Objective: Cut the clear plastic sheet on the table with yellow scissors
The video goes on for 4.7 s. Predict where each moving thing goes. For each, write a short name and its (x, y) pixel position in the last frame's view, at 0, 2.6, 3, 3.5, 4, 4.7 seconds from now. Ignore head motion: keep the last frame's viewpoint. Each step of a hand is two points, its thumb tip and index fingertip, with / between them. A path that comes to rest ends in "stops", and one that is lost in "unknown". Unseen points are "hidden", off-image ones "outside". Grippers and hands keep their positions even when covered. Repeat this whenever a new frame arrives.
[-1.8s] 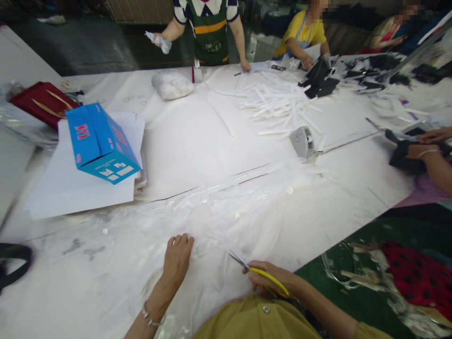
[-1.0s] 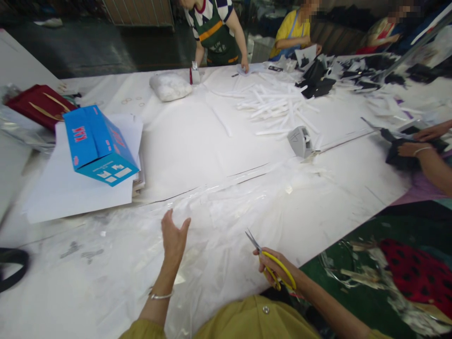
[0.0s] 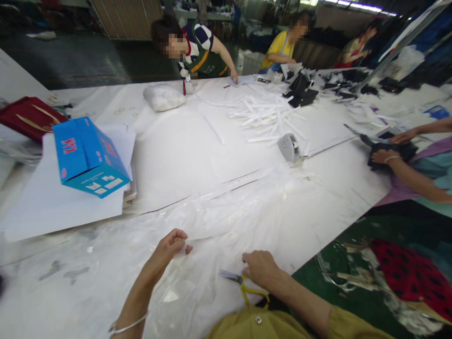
yellow-handled scissors: (244, 286) (244, 286) (244, 286) (240, 281) (245, 291) (226, 251)
clear plastic sheet: (215, 237) (235, 224) (228, 231) (220, 236) (214, 239) (215, 236)
left hand: (187, 239)/(186, 239) (189, 211)/(193, 221) (199, 225)/(198, 228) (203, 224)/(198, 229) (203, 224)/(200, 226) (205, 230)/(203, 234)
right hand: (248, 269)/(247, 264) (290, 166)/(292, 163) (281, 250)/(284, 255) (243, 285)/(243, 285) (261, 310)/(241, 278) (217, 251)/(216, 249)

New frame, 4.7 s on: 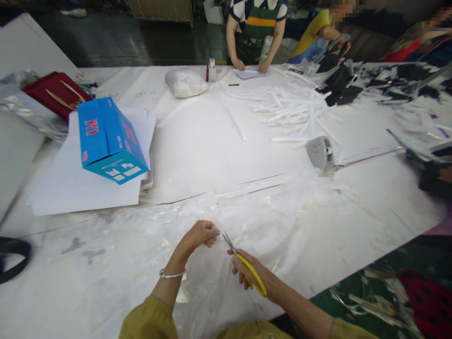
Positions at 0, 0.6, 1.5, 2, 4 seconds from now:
yellow-handled scissors: (242, 261) (236, 254) (266, 297) (275, 314) (275, 314)
clear plastic sheet: (230, 240) (228, 239) (226, 267) (226, 267) (186, 245)
left hand: (220, 233)/(216, 236) (219, 236)/(217, 239) outside (200, 296)/(186, 271) (169, 250)/(174, 240)
right hand: (232, 259)/(228, 254) (225, 249)/(224, 254) (274, 284)/(253, 275) (238, 318)/(241, 306) (174, 249)/(177, 252)

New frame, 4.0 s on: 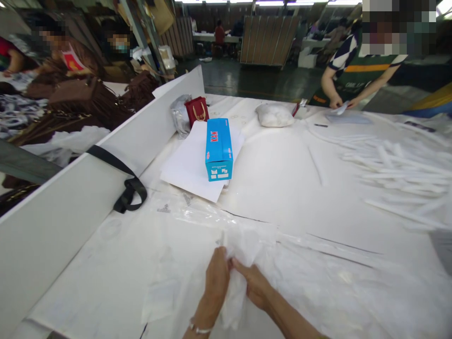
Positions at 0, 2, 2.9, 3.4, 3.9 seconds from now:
clear plastic sheet: (242, 264) (286, 304) (300, 301) (301, 309) (297, 337)
left hand: (222, 256)/(225, 249) (242, 261)/(241, 252) (232, 213)/(237, 211) (243, 236)/(242, 237) (238, 302)/(241, 283)

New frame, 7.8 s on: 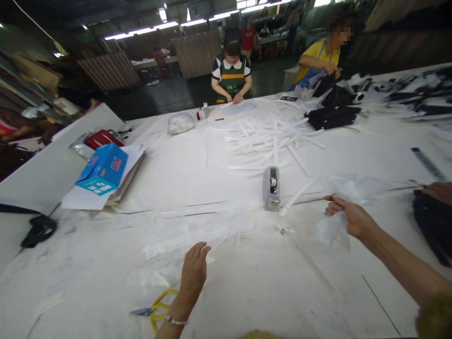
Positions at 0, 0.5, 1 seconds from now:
clear plastic sheet: (226, 240) (224, 237) (217, 237)
left hand: (199, 256)/(209, 246) (211, 231)/(215, 230) (230, 248)/(227, 216)
right hand: (326, 196)/(327, 198) (348, 207)/(353, 210) (341, 228)/(348, 230)

